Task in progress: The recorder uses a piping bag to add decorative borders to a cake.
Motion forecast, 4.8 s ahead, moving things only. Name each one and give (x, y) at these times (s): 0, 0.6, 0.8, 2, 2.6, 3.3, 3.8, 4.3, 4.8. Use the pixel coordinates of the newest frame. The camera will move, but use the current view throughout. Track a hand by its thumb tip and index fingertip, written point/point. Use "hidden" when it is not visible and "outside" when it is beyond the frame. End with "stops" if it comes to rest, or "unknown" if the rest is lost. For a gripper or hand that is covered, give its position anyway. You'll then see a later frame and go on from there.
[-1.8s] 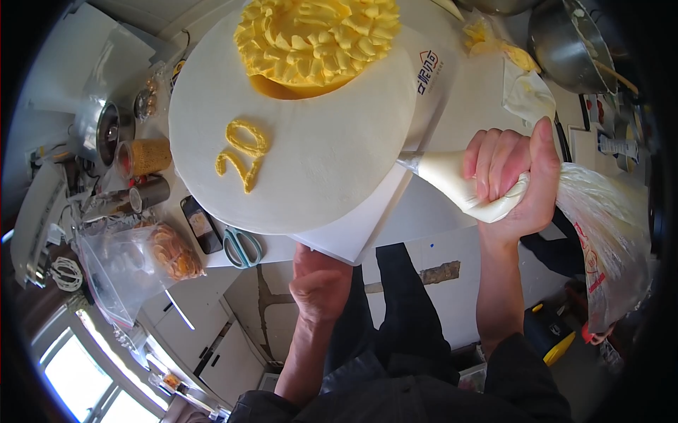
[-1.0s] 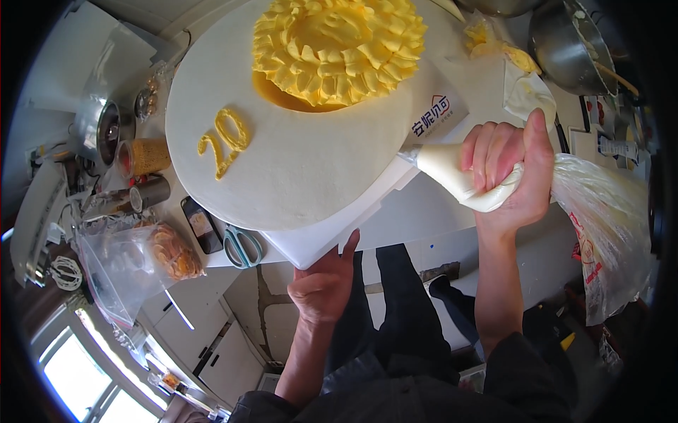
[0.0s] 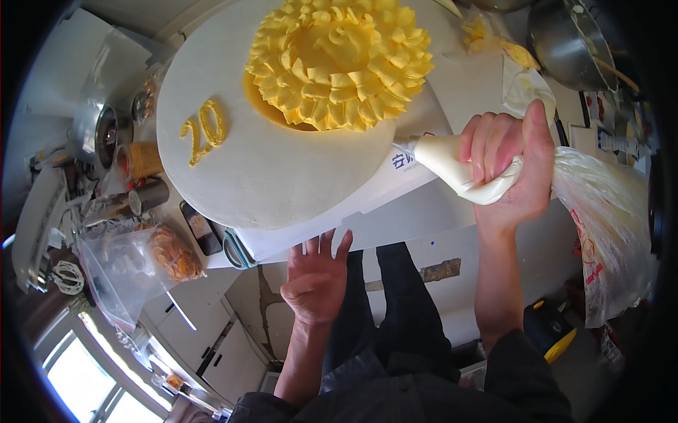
piping bag of white cream: (506, 171) (502, 169) (499, 167) (557, 207) (477, 315) (470, 374) outside hidden hidden
left hand: (323, 283)/(301, 218) (318, 280)/(292, 217) (319, 281)/(295, 216) (340, 273)/(314, 206) (365, 331)/(371, 310) outside outside (275, 240)/(274, 222) (355, 234)/(361, 218)
right hand: (544, 120)/(509, 170) (536, 116)/(501, 170) (534, 111)/(500, 163) (596, 164)/(578, 210) (499, 276)/(464, 302) (402, 321)/(387, 297) outside/(291, 400) unknown

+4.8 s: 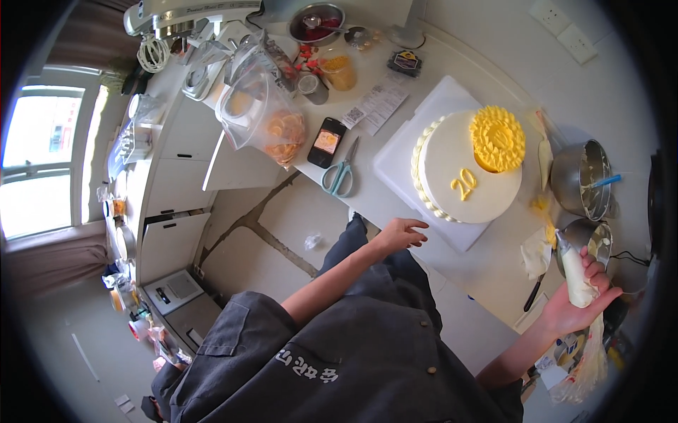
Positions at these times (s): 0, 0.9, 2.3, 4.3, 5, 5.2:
white cake with yellow flower on square board: (466, 169) (477, 155) (470, 153) (477, 159) stops
piping bag of white cream: (585, 296) (538, 307) (520, 254) (527, 257) (530, 262) (533, 261)
left hand: (420, 233)/(424, 230) (391, 177)/(410, 185) (390, 191)/(411, 195) (387, 187)/(413, 197) stops
right hand: (614, 296)/(593, 289) (573, 324)/(546, 299) (551, 251)/(511, 252) (559, 250)/(523, 257) (565, 255)/(532, 265) (568, 257)/(537, 262)

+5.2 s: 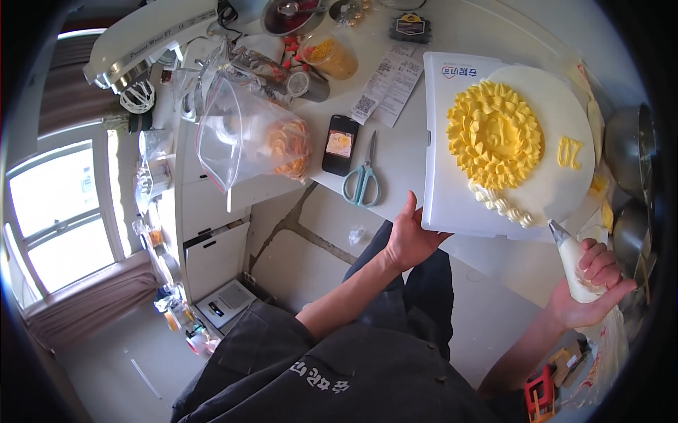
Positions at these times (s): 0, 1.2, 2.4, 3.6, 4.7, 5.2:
white cake with yellow flower on square board: (519, 146) (523, 145) (506, 143) (504, 144) (503, 148) (501, 149)
left hand: (412, 191)/(450, 194) (417, 197)/(445, 193) (411, 195)/(437, 189) (402, 188)/(435, 191) stops
right hand: (629, 283)/(595, 291) (627, 307)/(583, 297) (620, 283)/(574, 296) (623, 282)/(582, 299) (626, 283)/(586, 301) (625, 284)/(585, 305)

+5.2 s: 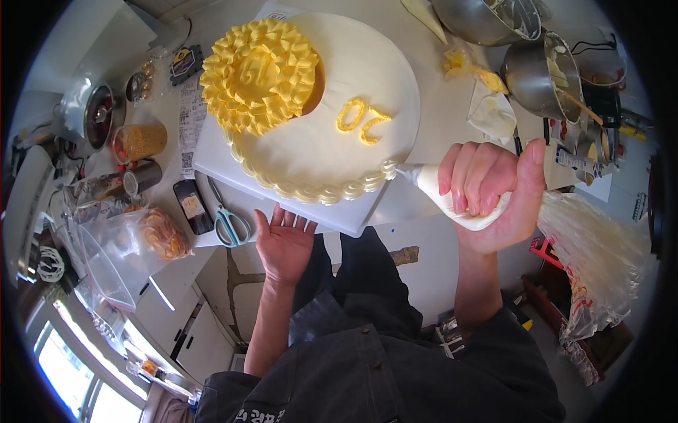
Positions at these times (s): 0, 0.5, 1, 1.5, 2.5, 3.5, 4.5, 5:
white cake with yellow flower on square board: (320, 109) (321, 110) (336, 109) (335, 107) (314, 115) (313, 116) (310, 119) (311, 121)
piping bag of white cream: (498, 199) (501, 201) (508, 193) (510, 186) (479, 220) (486, 214) (494, 199) (497, 193)
left hand: (254, 212)/(285, 196) (258, 211)/(290, 195) (269, 205)/(309, 187) (267, 206)/(298, 185) (257, 210)/(277, 189) (261, 214)/(278, 191) (258, 214)/(284, 197) (254, 211)/(284, 193)
right hand: (544, 152)/(496, 213) (547, 155)/(497, 212) (554, 146)/(521, 196) (564, 148)/(520, 193) (530, 180)/(465, 233) (529, 165)/(475, 228) (530, 148)/(484, 212) (529, 142)/(487, 205)

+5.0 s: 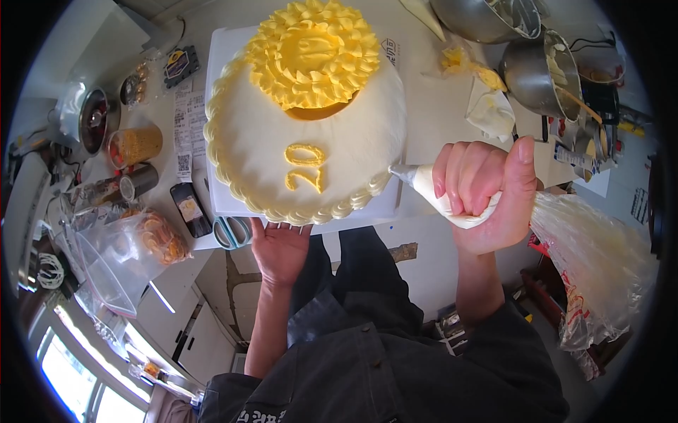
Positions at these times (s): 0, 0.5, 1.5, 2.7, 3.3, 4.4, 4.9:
piping bag of white cream: (495, 199) (497, 193) (489, 185) (492, 176) (490, 166) (488, 157) (491, 154)
left hand: (250, 214)/(279, 195) (252, 214)/(278, 191) (246, 215)/(270, 190) (248, 213)/(271, 189) (246, 212)/(273, 190) (245, 213)/(266, 192) (244, 213)/(264, 191)
right hand: (528, 147)/(485, 211) (534, 141)/(489, 205) (516, 129)/(482, 196) (516, 117)/(484, 187) (511, 106)/(482, 178) (508, 95)/(481, 164) (511, 97)/(484, 163)

